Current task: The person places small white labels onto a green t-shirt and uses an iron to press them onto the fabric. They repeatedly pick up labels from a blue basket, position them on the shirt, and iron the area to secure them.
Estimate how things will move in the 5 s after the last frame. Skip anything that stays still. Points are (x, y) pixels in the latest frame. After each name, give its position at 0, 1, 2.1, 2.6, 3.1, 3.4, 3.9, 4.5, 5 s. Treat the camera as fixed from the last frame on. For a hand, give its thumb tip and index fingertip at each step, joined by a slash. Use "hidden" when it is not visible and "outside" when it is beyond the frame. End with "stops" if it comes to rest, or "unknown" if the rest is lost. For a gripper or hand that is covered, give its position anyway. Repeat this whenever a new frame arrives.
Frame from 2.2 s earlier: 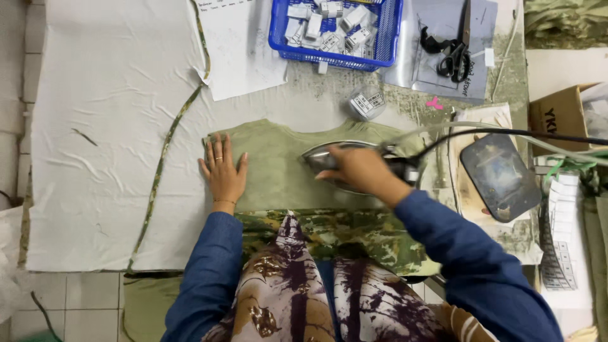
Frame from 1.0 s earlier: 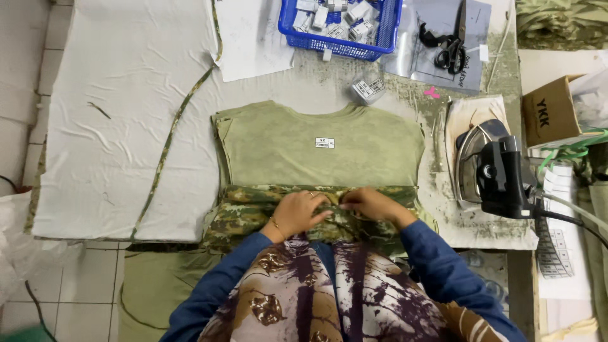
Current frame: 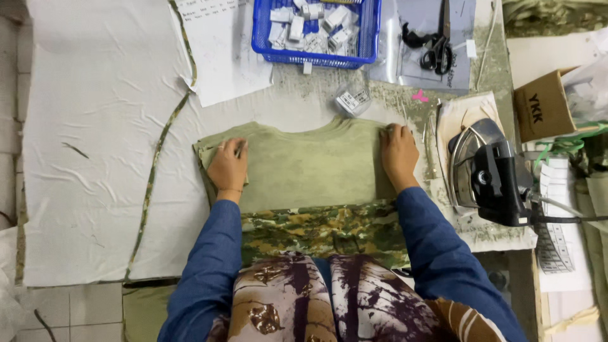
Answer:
black steam iron: (490, 177) (490, 177) (490, 177) (490, 177) (474, 168) (341, 168) (457, 164) (486, 179) (486, 179)
small white label: hidden (363, 98) (314, 161) stops
left hand: (245, 145)/(241, 142) (274, 163)/(262, 142) (306, 166)/(274, 140) (295, 162)/(277, 140) (246, 155)/(232, 138) (239, 157)/(228, 140) (270, 204)/(262, 201) (317, 241)/(307, 237) (317, 247)/(307, 229)
right hand: (383, 133)/(391, 129) (363, 100)/(364, 92) (322, 162)/(337, 155) (325, 166)/(340, 155) (465, 135)/(486, 144) (306, 179)/(313, 154) (444, 128)/(468, 127) (328, 247)/(329, 241) (332, 218)/(334, 220)

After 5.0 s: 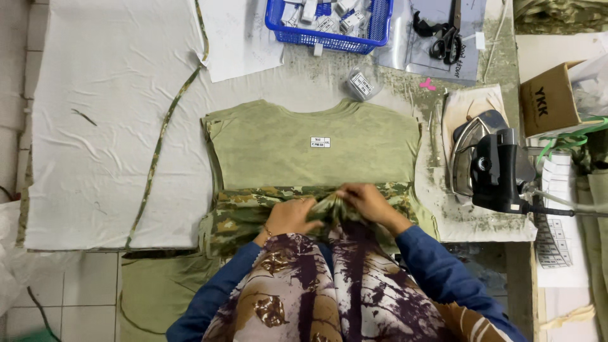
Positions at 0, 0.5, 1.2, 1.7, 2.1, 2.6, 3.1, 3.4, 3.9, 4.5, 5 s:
green t-shirt: (318, 207) (322, 202) (321, 211) (320, 145) (318, 143) (319, 140) (317, 139) stops
small white label: hidden hidden hidden hidden hidden hidden hidden hidden (365, 84) (329, 127) (321, 147)
left hand: (321, 226)/(311, 209) (260, 208)/(264, 197) (246, 227)/(243, 212) (242, 102)/(238, 108) (240, 107)/(235, 113) (230, 142)/(217, 131) (228, 156)/(213, 147) (301, 148)/(298, 125) (283, 138)/(273, 117) (326, 138)/(318, 135) (312, 149)/(287, 123)
right hand: (338, 197)/(339, 199) (382, 198)/(384, 197) (402, 212)/(405, 209) (406, 113)/(413, 117) (398, 118)/(405, 113) (414, 141)/(425, 134) (403, 156)/(416, 145) (374, 125)/(384, 115) (366, 89)/(368, 80) (325, 122)/(328, 113) (329, 145)/(342, 139)

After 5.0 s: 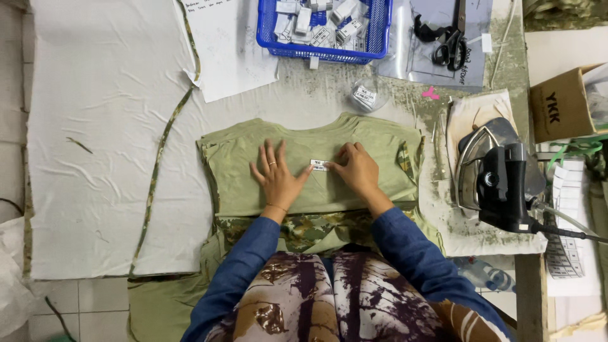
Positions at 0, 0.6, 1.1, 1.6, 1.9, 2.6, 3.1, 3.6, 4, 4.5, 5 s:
black steam iron: (497, 182) (497, 182) (474, 172) (362, 167) (491, 174) (502, 182) stops
green t-shirt: (321, 231) (321, 231) (321, 231) (321, 231) (320, 230) (320, 190) (317, 173) (311, 169) stops
small white label: hidden hidden hidden hidden hidden hidden hidden hidden (366, 98) (318, 163) (317, 162)
left hand: (310, 169)/(283, 144) (311, 168)/(287, 142) (225, 171)/(211, 158) (289, 224)/(291, 220) (286, 247)/(280, 245) (247, 178)/(244, 172) (252, 140)/(247, 137) (274, 157)/(251, 137) (279, 168)/(267, 145) (284, 165)/(263, 143) (308, 169)/(278, 137)
right hand: (326, 165)/(340, 157) (331, 167)/(345, 156) (453, 142)/(475, 135) (327, 168)/(341, 145) (489, 138)/(518, 138) (390, 189)/(385, 168) (395, 146)/(399, 134) (372, 109)/(375, 100) (371, 96)/(373, 96) (327, 165)/(330, 158) (329, 162)/(340, 155)

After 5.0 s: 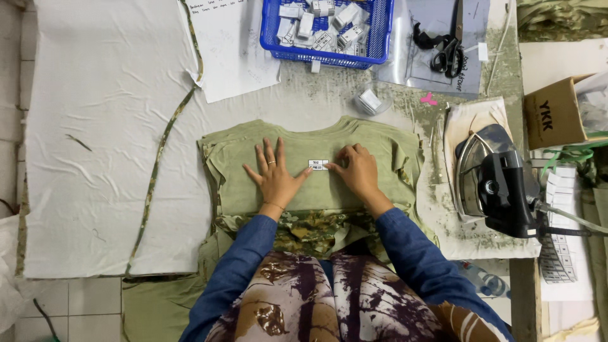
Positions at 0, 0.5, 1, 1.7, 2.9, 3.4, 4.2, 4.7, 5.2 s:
black steam iron: (499, 186) (496, 183) (359, 171) (493, 176) (504, 183) stops
green t-shirt: (318, 232) (318, 232) (318, 232) (319, 230) (318, 184) (319, 173) (313, 172) stops
small white label: hidden hidden hidden hidden hidden hidden hidden (374, 100) (389, 89)
left hand: (309, 172)/(280, 139) (261, 158)/(244, 137) (249, 157)/(239, 141) (299, 250)/(297, 241) (259, 159)/(250, 156) (265, 141)/(259, 139) (277, 163)/(261, 141) stops
right hand: (329, 165)/(341, 158) (502, 147)/(520, 162) (319, 181)/(329, 156) (504, 139)/(522, 153) (377, 170)/(388, 160) (384, 133)/(385, 129) (378, 99)/(379, 98) (383, 96)/(381, 96) (392, 91)/(395, 87)

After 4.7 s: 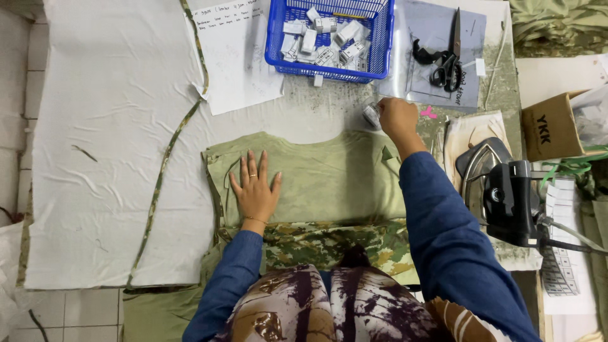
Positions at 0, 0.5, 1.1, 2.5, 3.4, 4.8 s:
black steam iron: (503, 195) (503, 195) (503, 195) (503, 195) (503, 195) (439, 178)
small white label: (374, 113) (390, 103) (386, 105) (327, 177) (318, 176) (318, 176)
left hand: (279, 175)/(265, 154) (280, 175)/(265, 153) (281, 175)/(265, 153) (303, 180)/(288, 157) (305, 179)/(284, 151) (306, 254)/(298, 240)
right hand: (384, 109)/(381, 109) (392, 104)/(395, 100) (389, 105)/(390, 98) (332, 175)/(339, 164) (333, 179)/(347, 165) (424, 144)/(442, 141)

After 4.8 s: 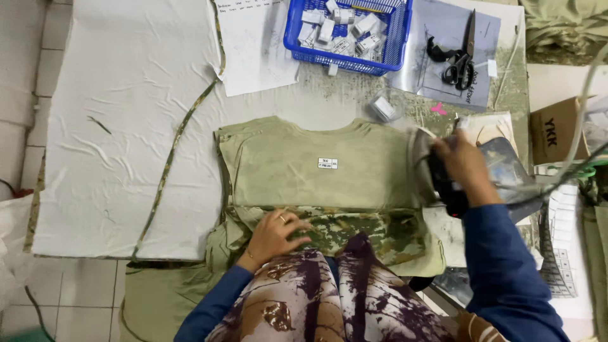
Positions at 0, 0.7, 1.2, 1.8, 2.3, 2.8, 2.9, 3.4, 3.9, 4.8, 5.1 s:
black steam iron: (447, 174) (495, 193) (495, 193) (495, 193) (495, 193) (495, 193) (495, 193) (495, 193) (495, 193) (495, 193) (486, 186)
green t-shirt: (328, 227) (323, 222) (327, 177) (322, 170) stops
small white label: hidden hidden hidden hidden hidden (389, 101) (393, 96) (340, 164) (328, 166) stops
left hand: (311, 239)/(304, 226) (313, 221)/(308, 215) (259, 156)/(257, 158) (264, 134)/(252, 129) (303, 164)/(294, 140) (302, 164)/(293, 141) (302, 165)/(293, 141) (331, 171)/(324, 151) (313, 164)/(294, 145) (275, 157)/(261, 136) (270, 158)/(257, 136)
right hand: (433, 140)/(451, 138) (344, 222)/(338, 209) (403, 158)/(403, 150) (385, 143)/(395, 131) (396, 109)/(399, 104) (397, 103)/(395, 101) (397, 97)/(397, 94) (344, 168)/(340, 166) (338, 166)/(343, 157) (489, 150)/(519, 156) (474, 154)/(492, 167)

